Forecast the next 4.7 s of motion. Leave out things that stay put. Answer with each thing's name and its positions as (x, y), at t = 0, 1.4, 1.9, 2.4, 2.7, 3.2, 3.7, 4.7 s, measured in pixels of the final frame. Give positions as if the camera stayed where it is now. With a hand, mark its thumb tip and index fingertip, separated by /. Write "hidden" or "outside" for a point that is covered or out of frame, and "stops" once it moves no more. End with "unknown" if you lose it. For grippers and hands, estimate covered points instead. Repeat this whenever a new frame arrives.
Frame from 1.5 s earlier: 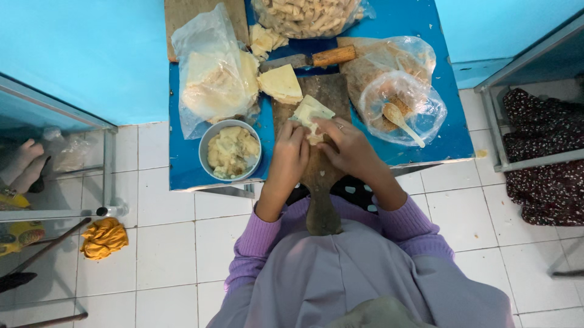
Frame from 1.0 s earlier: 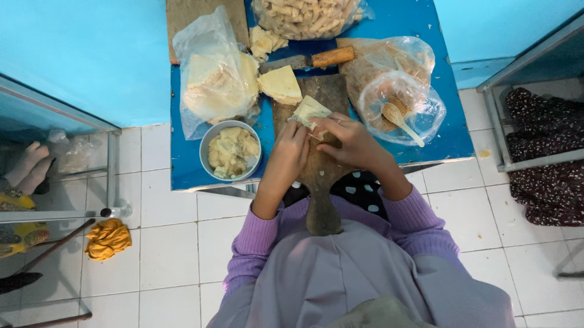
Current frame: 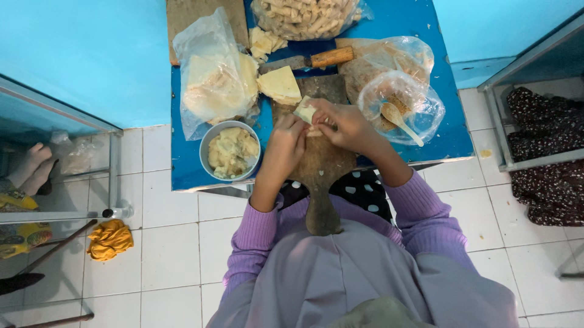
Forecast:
cream plastic spoon: (400, 122) (400, 122) (400, 122) (400, 122) (400, 122) (400, 122) (400, 122) (417, 103)
thin pastry wrapper: (307, 112) hidden (320, 130) (327, 101) (333, 79) (333, 89) hidden hidden
left hand: (305, 131)/(307, 127) (301, 122)/(289, 92) (314, 125)/(292, 95) (320, 132)/(307, 108) (315, 129)/(302, 113) (314, 131)/(303, 113) (311, 131)/(298, 115) (304, 126)/(293, 109)
right hand: (317, 128)/(309, 101) (314, 107)/(309, 88) (319, 126)/(309, 86) (371, 13)/outside (349, 64)/(352, 27) (338, 86)/(321, 60) unknown

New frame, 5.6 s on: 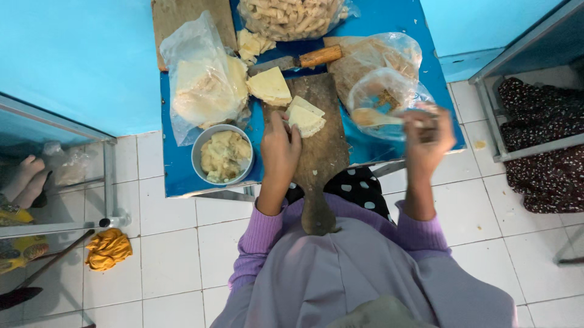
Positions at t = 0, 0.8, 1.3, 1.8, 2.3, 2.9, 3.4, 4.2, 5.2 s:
cream plastic spoon: (381, 118) (321, 119) (320, 118) (324, 114) (395, 112) (395, 120) stops
left hand: (295, 126)/(287, 118) (296, 125)/(289, 120) (291, 123)/(282, 109) (292, 122)/(283, 110) (299, 127)/(296, 119) (301, 130)/(301, 123) (299, 130)/(300, 123) (300, 128)/(299, 124) (295, 123)/(298, 117)
right hand: (409, 117)/(420, 106) (341, 119)/(350, 105) (341, 119)/(351, 107) (352, 115)/(362, 102) (416, 115)/(427, 97) (317, 121)/(320, 103) (311, 137)/(310, 101) (312, 131)/(301, 101) (307, 119)/(298, 94)

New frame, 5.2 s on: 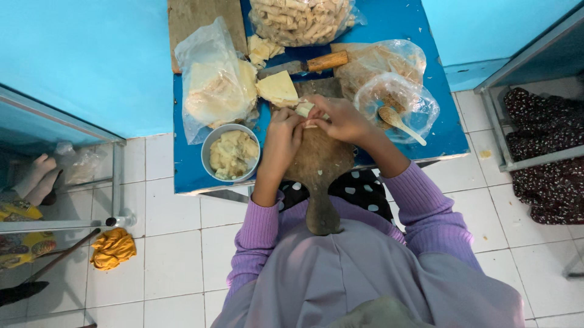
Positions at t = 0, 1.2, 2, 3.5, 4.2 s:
left hand: (302, 126)/(304, 121) (301, 118)/(298, 115) (294, 115)/(296, 104) (311, 123)/(298, 110) (307, 111)/(296, 98)
right hand: (313, 122)/(305, 98) (309, 115)/(297, 100) (304, 113)/(297, 94) unknown

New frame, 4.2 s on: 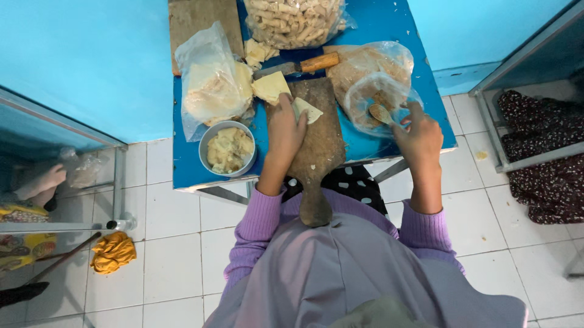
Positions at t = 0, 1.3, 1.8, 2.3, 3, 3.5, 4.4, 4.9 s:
cream plastic spoon: (387, 118) (391, 104) (393, 114) (316, 143) (400, 112) (393, 121) stops
thin pastry wrapper: (308, 111) (307, 143) (305, 143) (305, 145) (306, 144) (305, 142) (302, 140) (299, 138)
left hand: (302, 111)/(291, 99) (295, 154)/(290, 143) (292, 151)/(287, 141) (290, 149)/(286, 140) (290, 149)/(290, 137) (299, 152)/(298, 142) (300, 154)/(299, 147) (300, 154)/(299, 148)
right hand: (395, 127)/(404, 107) (391, 115)/(398, 100) (407, 117)/(413, 102) (333, 144)/(336, 136) (411, 116)/(426, 93) (324, 150)/(320, 133) (314, 159)/(309, 131) (309, 156)/(305, 136)

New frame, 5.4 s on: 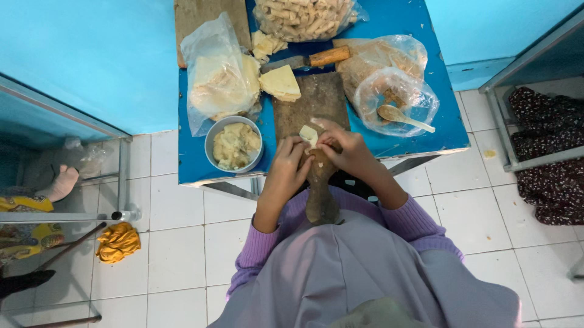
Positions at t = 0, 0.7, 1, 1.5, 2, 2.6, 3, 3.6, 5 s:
thin pastry wrapper: (308, 136) (306, 131) (307, 134) (306, 129) (304, 130) (300, 122) (314, 128) hidden hidden
stack of triangular pastry wrappers: (281, 83) (281, 83) (281, 83) (281, 83) (281, 83) (281, 83) (281, 83) (281, 83) (302, 129)
left hand: (310, 158)/(307, 146) (304, 145)/(306, 140) (307, 151)/(305, 143) (302, 140)/(303, 137) (302, 139)/(299, 135) (295, 127)/(286, 110) (311, 134)/(289, 112) (314, 136)/(296, 116) (301, 143)/(305, 149)
right hand: (319, 148)/(317, 127) (315, 142)/(306, 122) (316, 147)/(308, 126) (313, 137)/(303, 114) (312, 134)/(301, 116) (309, 126)/(299, 99) (318, 126)/(302, 97) (312, 0)/outside (311, 146)/(318, 116)

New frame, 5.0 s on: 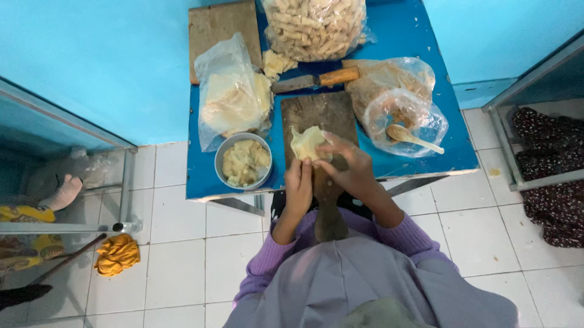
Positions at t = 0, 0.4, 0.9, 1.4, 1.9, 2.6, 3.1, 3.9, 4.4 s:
stack of triangular pastry wrappers: (310, 146) (309, 149) (307, 152) (303, 154) (302, 154) (306, 153) (302, 155) stops
thin pastry wrapper: hidden hidden (332, 110) (347, 101) (324, 122) (324, 120) hidden hidden hidden
thin pastry wrapper: hidden hidden hidden hidden hidden (321, 142) (320, 122) (324, 126) (323, 126)
left hand: (308, 159)/(312, 165) (316, 163)/(311, 169) (308, 162)/(308, 164) (303, 163)/(301, 154) (297, 164)/(299, 154) (304, 162)/(304, 175) (294, 164)/(299, 153) stops
right hand: (318, 162)/(327, 133) (325, 158)/(326, 125) (345, 105)/(352, 94) (352, 90)/(356, 80) (325, 137)/(323, 118) (334, 145)/(332, 122) (333, 126)/(330, 111) (338, 126)/(341, 109) (335, 122)/(332, 104)

